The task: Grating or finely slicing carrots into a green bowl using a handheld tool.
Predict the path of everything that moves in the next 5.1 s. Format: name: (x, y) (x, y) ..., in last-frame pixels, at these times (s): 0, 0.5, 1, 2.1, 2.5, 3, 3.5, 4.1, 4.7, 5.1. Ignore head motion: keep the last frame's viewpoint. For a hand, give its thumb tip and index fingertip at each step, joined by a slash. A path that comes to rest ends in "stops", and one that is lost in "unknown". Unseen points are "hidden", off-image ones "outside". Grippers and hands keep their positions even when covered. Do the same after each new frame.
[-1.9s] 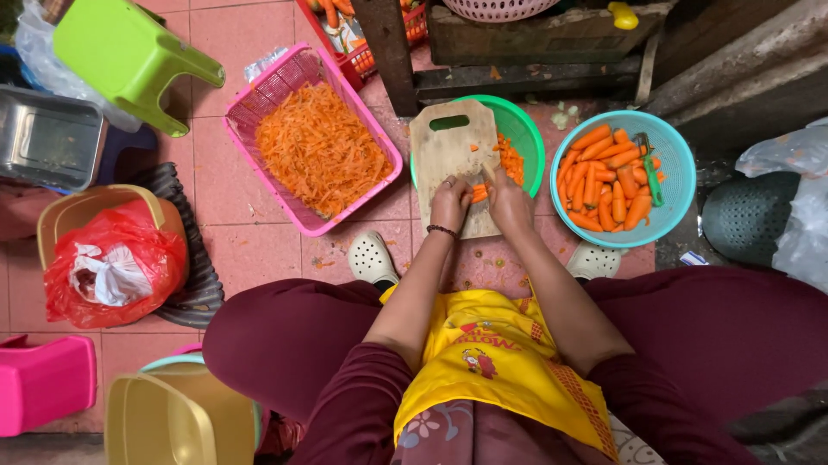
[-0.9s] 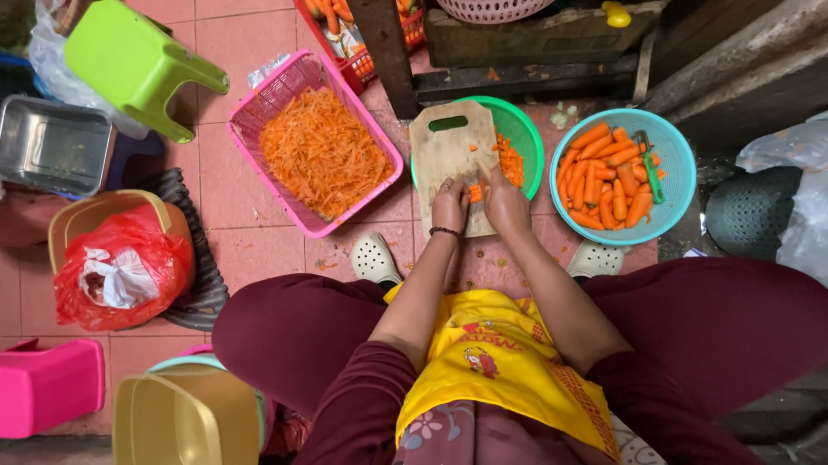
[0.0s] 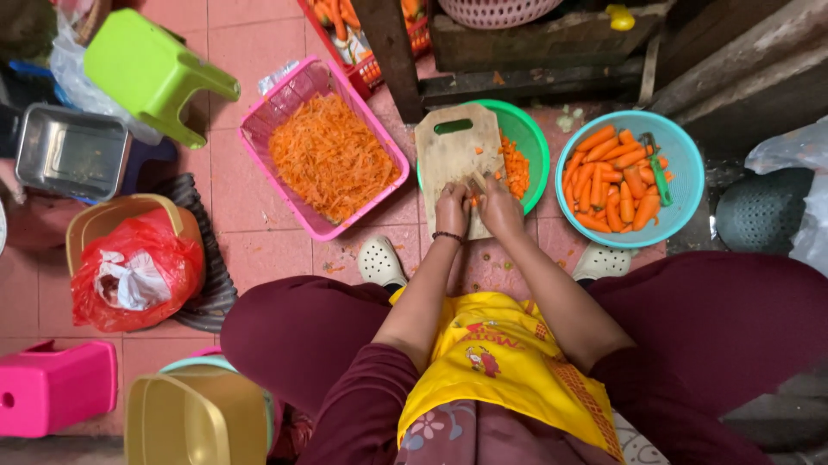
small cleaver with wooden handle: (477, 182) (477, 193) (516, 155) (524, 133) (520, 131) (488, 169) (482, 192) (488, 191) (483, 184) (474, 187)
left hand: (469, 200)/(468, 196) (469, 195)/(468, 191) (444, 202)/(420, 188) (432, 202)/(417, 194) (436, 200)/(419, 191) (450, 185)/(436, 174) (466, 199)/(462, 187) (471, 204)/(469, 198) stops
right hand: (481, 196)/(486, 182) (479, 192)/(483, 181) (520, 164)/(526, 156) (527, 128)/(526, 113) (523, 126)/(524, 123) (486, 162)/(493, 150) (493, 194)/(500, 176) (497, 196)/(502, 189) (485, 197)/(488, 189) (480, 199)/(482, 188)

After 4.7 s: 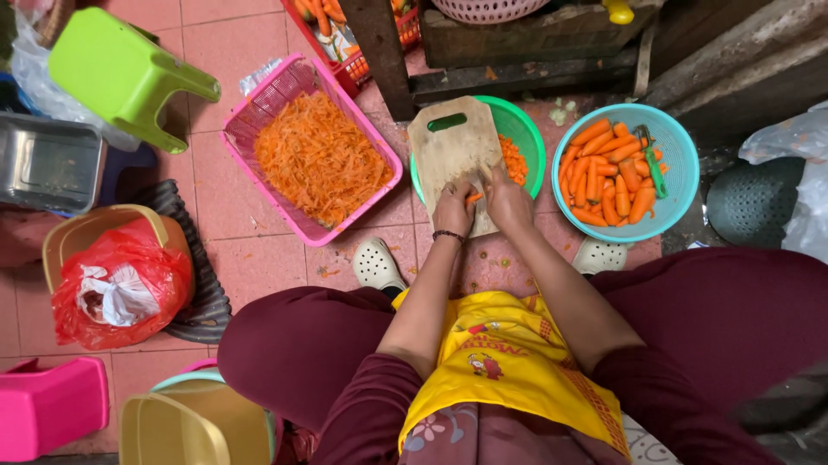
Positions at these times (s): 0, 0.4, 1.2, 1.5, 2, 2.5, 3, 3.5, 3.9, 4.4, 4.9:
small cleaver with wooden handle: (484, 174) (474, 178) (479, 179) (475, 178) (472, 180) (480, 180) (482, 182) (472, 184) stops
short carrot piece: (472, 198) (473, 196) (462, 186) (466, 190) (467, 197) (468, 192) (469, 191) (469, 195) (468, 195) (466, 194) (456, 190)
left hand: (472, 199)/(472, 192) (475, 196)/(472, 189) (462, 185)/(456, 180) (466, 189)/(464, 184) (466, 192)/(463, 189) (462, 192)/(468, 175) (469, 193)/(466, 188) (470, 196)/(468, 193) (470, 194)/(466, 191) (466, 194)/(463, 194) (445, 187)/(447, 182)

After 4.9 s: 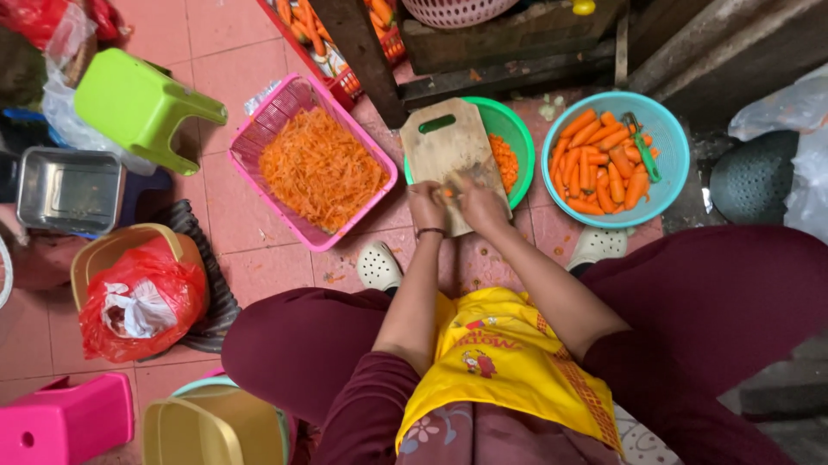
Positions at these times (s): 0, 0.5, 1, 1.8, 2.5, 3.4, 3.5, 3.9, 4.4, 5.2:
wooden cutting board: (453, 167) (456, 165) (454, 150) (454, 150) (454, 150) (454, 150) (454, 150) (454, 150) (454, 156) (444, 151)
small cleaver with wooden handle: (454, 189) (514, 149) (584, 85) (609, 83) (484, 141) (466, 168) (477, 175) (487, 223) (487, 162) (461, 160)
peeled carrot: hidden hidden hidden hidden (473, 160) (457, 177) (441, 170) (441, 161) (452, 176) (456, 176)
left hand: (435, 191)/(437, 187) (453, 189)/(450, 175) (541, 135)/(546, 123) (589, 118)/(587, 115) (480, 164)/(476, 152) (466, 181)/(458, 163) (454, 170)/(444, 150) (442, 168)/(433, 155) (414, 187)/(412, 181) (458, 178)/(453, 172)
right hand: (459, 196)/(463, 191) (517, 158)/(524, 148) (585, 98)/(594, 87) (617, 94)/(627, 85) (490, 147)/(493, 135) (472, 171)/(474, 154) (483, 169)/(486, 153) (484, 215)/(478, 209) (492, 172)/(498, 163) (466, 170)/(470, 163)

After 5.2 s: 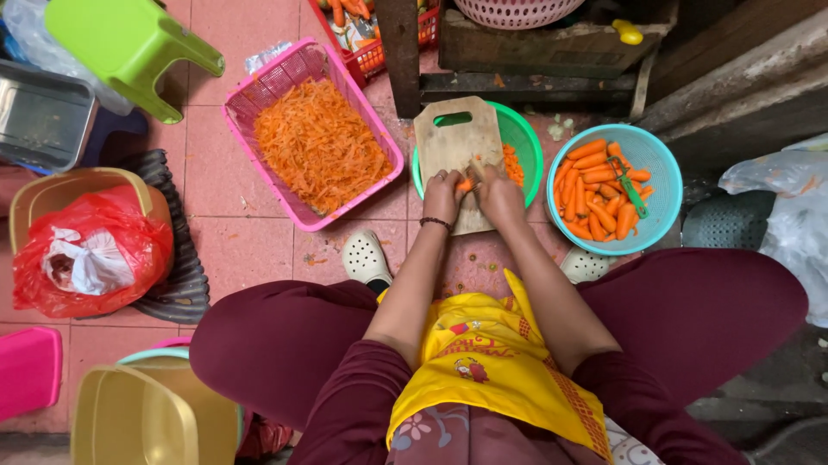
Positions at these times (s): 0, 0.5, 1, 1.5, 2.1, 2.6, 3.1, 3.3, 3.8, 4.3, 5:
small cleaver with wooden handle: (476, 173) (469, 175) (469, 173) (466, 176) (469, 176) (464, 181) (466, 179) (461, 179) (458, 175) (454, 187) (471, 183)
right hand: (480, 184)/(484, 177) (472, 186)/(477, 170) (478, 189)/(482, 174) (475, 192)/(476, 181) (473, 188)/(475, 164) (471, 198)/(469, 173) (478, 191)/(469, 173) (478, 193)/(463, 174) (476, 196)/(464, 176) (472, 196)/(462, 173) (480, 198)/(476, 183)

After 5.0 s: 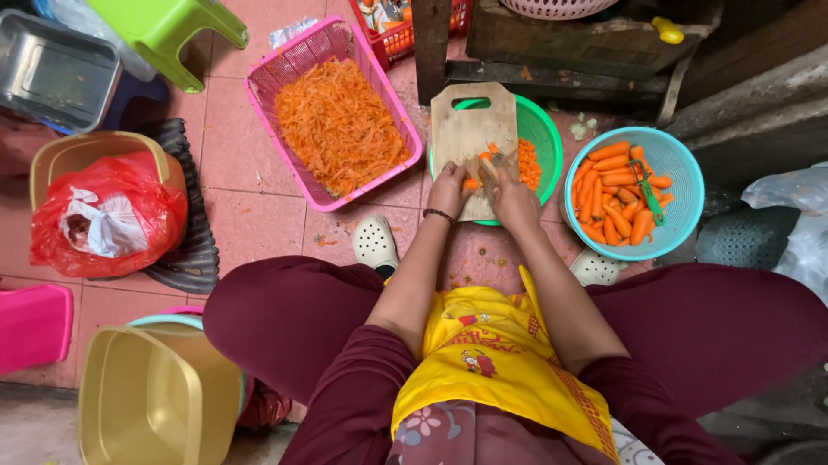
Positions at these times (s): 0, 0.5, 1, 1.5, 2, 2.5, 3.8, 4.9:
small cleaver with wooden handle: (488, 174) (479, 171) (481, 177) (481, 176) (476, 173) (509, 165) (492, 169) (485, 170)
peeled carrot: (470, 183) (474, 185) (471, 194) (474, 191) (472, 188) (491, 172) (477, 183) (474, 187)
left hand: (472, 190)/(467, 178) (477, 187)/(475, 179) (472, 193)/(469, 188) (475, 191)/(471, 188) (470, 188)/(468, 186) (489, 185)/(490, 177) (479, 186)/(476, 176) (469, 184)/(470, 181)
right hand: (496, 190)/(494, 175) (490, 187)/(487, 168) (488, 191)/(489, 178) (492, 193)/(491, 175) (488, 191)/(486, 171) (517, 173)/(523, 162) (492, 181)/(497, 168) (492, 184)/(496, 167)

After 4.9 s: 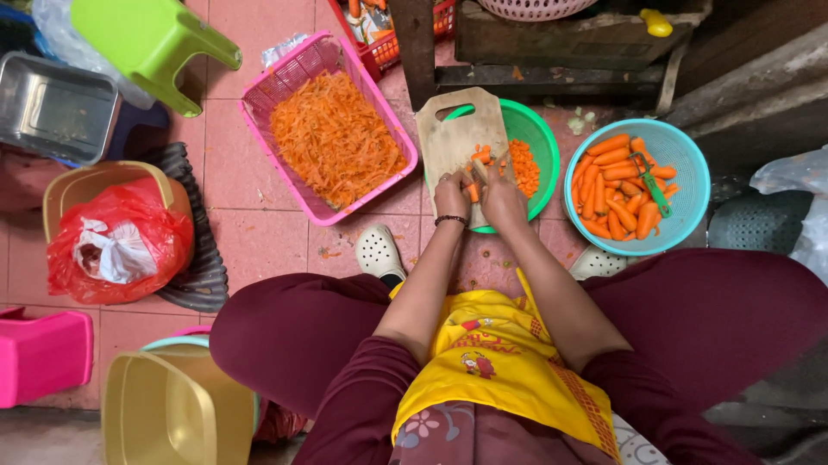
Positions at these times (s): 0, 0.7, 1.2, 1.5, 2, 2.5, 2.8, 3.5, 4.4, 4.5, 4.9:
small cleaver with wooden handle: (479, 174) (479, 177) (497, 185) (496, 177) (486, 176) (486, 177) (491, 175) (484, 175) (481, 175) (479, 177) (475, 180)
right hand: (486, 189)/(491, 170) (485, 192)/(491, 177) (505, 186)/(509, 172) (499, 193)/(501, 176) (498, 191)/(493, 179) (494, 193)/(494, 182) (499, 193)/(499, 182) (492, 194)/(493, 177) (487, 190)/(492, 172) (487, 189)/(492, 167) (485, 191)/(488, 178)

